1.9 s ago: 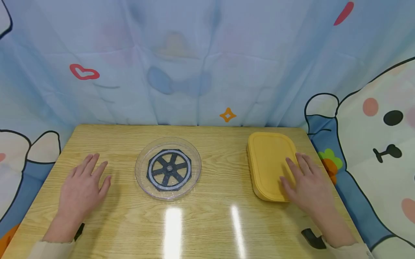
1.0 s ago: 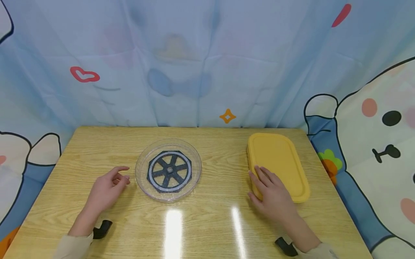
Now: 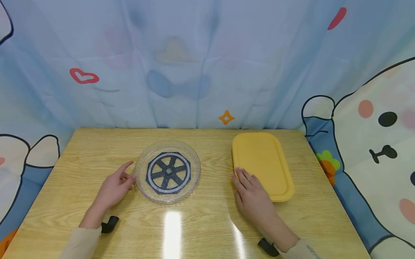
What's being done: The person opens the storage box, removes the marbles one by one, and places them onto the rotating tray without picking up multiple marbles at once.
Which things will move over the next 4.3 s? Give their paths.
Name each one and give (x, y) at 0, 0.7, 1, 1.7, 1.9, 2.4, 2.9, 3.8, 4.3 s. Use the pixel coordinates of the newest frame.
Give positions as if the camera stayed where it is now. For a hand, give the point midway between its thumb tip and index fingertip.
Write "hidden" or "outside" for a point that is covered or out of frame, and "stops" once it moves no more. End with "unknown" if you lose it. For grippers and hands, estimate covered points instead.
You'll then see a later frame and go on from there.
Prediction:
yellow storage box: (261, 170) (248, 170) stops
yellow box lid: (262, 166) (248, 167) (246, 167) (252, 163) (256, 161) (275, 152) (294, 155) (299, 170) (298, 176)
right hand: (245, 181) (233, 181) (231, 180) (243, 172) (251, 169) (295, 155) (332, 153) (340, 174) (334, 181)

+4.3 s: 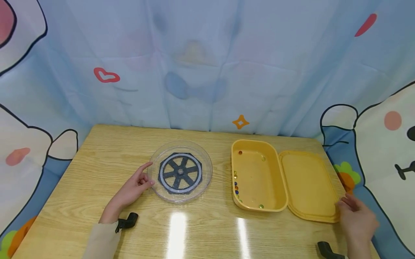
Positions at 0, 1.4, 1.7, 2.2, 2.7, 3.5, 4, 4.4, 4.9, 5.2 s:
dark red marble: (241, 153) (241, 153) (241, 153) (241, 154) (243, 153) (246, 151) (247, 146) (221, 150) (192, 159) (188, 163)
right hand: (353, 194) (271, 140) (259, 142) (251, 150) (249, 153) (254, 150) (254, 145) (228, 150) (198, 157) (195, 160)

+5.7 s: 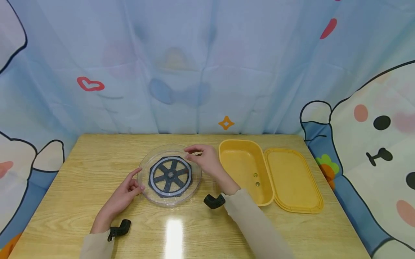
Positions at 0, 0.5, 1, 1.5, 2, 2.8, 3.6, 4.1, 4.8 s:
dark red marble: (181, 168) (191, 174) stops
yellow-green glass marble: (224, 172) (224, 172) (224, 172) (224, 172) (224, 173) (225, 168) (218, 154) (195, 157) (170, 193)
right hand: (197, 152) (230, 143) (240, 154) (235, 167) (234, 171) (236, 167) (229, 155) (207, 158) (200, 159)

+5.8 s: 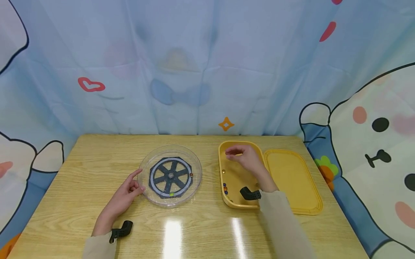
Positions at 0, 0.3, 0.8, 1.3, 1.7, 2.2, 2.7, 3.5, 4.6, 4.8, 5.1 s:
clear whitish marble: (224, 171) (224, 171) (223, 171) (223, 171) (223, 167) (228, 158) (215, 156) (180, 176) (178, 193) stops
right hand: (236, 154) (235, 161) (234, 168) (233, 170) (234, 167) (238, 157) (226, 156) (191, 174) (205, 164) (217, 158) (231, 155)

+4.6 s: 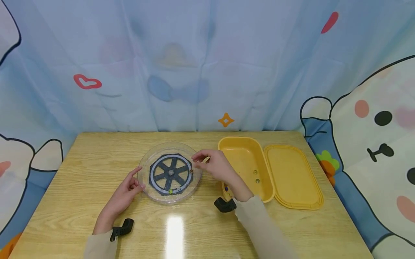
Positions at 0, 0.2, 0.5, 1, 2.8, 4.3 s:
blue marble: (225, 181) (225, 181) (225, 181) (225, 181) (224, 167) (184, 186)
right hand: (205, 162) (217, 155) (231, 152) (238, 175) (235, 167) (196, 179)

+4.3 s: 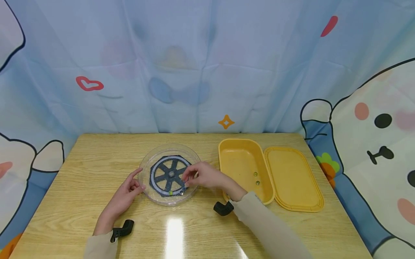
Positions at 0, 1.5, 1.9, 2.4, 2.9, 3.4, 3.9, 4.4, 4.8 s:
blue marble: (184, 188) (176, 155) (176, 155) (176, 155) (176, 155) (176, 155) (176, 155) hidden hidden
red-orange marble: (226, 188) (226, 188) (226, 188) (227, 189) (227, 181) (226, 167) (214, 162) (192, 166) (180, 176)
right hand: (197, 181) (238, 181) (238, 186) (238, 187) (239, 181) (237, 168) (226, 162) (205, 167) (193, 176)

